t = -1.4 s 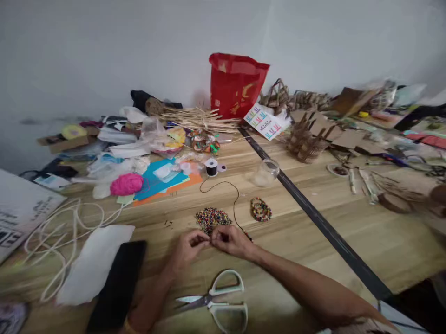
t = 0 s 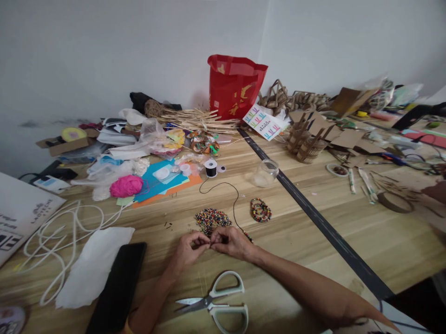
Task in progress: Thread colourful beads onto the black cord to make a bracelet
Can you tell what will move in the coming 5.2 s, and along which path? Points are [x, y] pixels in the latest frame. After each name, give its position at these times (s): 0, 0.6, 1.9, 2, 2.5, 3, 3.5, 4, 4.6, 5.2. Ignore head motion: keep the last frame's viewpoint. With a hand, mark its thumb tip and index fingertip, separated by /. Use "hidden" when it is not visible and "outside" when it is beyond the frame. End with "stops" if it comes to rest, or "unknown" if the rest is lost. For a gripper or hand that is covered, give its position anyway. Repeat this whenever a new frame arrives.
left hand: [208, 245]/[210, 245] [208, 244]/[210, 244] [212, 244]/[211, 249] [211, 244]/[211, 248] [208, 242]/[209, 246] [203, 237]/[206, 239] [201, 235]/[204, 237] [202, 237]/[204, 238] [204, 242]/[207, 240] [206, 243]/[208, 242]
right hand: [213, 248]/[212, 246] [214, 247]/[212, 246] [211, 242]/[213, 242] [211, 244]/[213, 243] [213, 247]/[213, 246] [214, 241]/[215, 243] [213, 238]/[217, 240] [211, 238]/[217, 239] [213, 243]/[217, 244] [214, 244]/[216, 245]

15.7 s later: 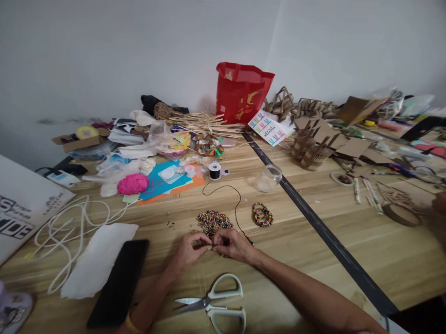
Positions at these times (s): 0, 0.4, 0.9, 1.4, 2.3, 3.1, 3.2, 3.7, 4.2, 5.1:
black cord strung with beads: [248, 239] [248, 240] [248, 240] [248, 239] [248, 239] [248, 239] [248, 239] [248, 238] [247, 237] [243, 253]
left hand: [209, 247]/[211, 247] [210, 247]/[212, 248] [211, 246]/[212, 249] [212, 247]/[210, 250] [210, 244]/[211, 248] [208, 243]/[209, 247] [208, 243]/[210, 246] [209, 243]/[211, 248] [204, 239]/[206, 242] [208, 235]/[212, 238]
right hand: [214, 251]/[216, 249] [215, 251]/[216, 249] [213, 251]/[215, 248] [212, 252]/[216, 249] [214, 248]/[214, 247] [215, 246]/[214, 247] [215, 246]/[215, 247] [215, 247]/[214, 247] [215, 245]/[215, 248] [223, 233]/[224, 234]

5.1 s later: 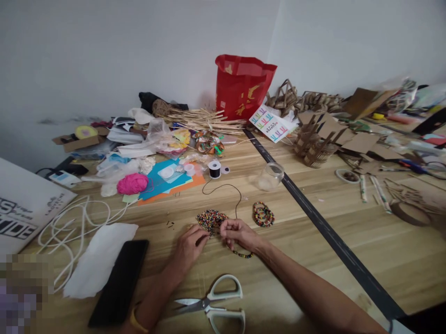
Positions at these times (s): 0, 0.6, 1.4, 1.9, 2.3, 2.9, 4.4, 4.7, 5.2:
small bead: hidden hidden [206, 235] [210, 238] [213, 240] stops
left hand: [207, 236]/[211, 238] [210, 234]/[212, 238] [205, 236]/[206, 236] [209, 242]/[210, 239] [211, 244]/[210, 241] [211, 247]/[210, 243] stops
right hand: [221, 235]/[223, 235] [222, 234]/[223, 235] [217, 239]/[219, 240] [215, 239]/[219, 240] [213, 243]/[217, 243] [212, 244]/[217, 244] stops

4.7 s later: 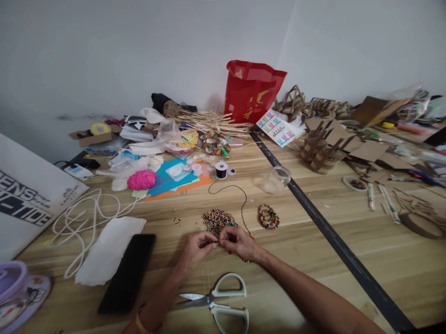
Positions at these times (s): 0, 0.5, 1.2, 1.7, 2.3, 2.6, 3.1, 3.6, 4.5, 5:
left hand: [218, 246]/[216, 243] [217, 246]/[216, 243] [217, 247]/[216, 243] [216, 246]/[215, 242] [217, 246]/[215, 242] [217, 246]/[215, 242] [217, 246]/[215, 242] [218, 246]/[215, 242] [218, 245]/[216, 247] [219, 250]/[215, 253]
right hand: [218, 244]/[223, 245] [218, 244]/[222, 245] [217, 246]/[221, 245] [217, 240]/[220, 242] [217, 242]/[223, 247] [217, 242]/[222, 246] [217, 243]/[222, 246] [217, 245]/[221, 246] [219, 236]/[221, 243] [221, 235]/[221, 243]

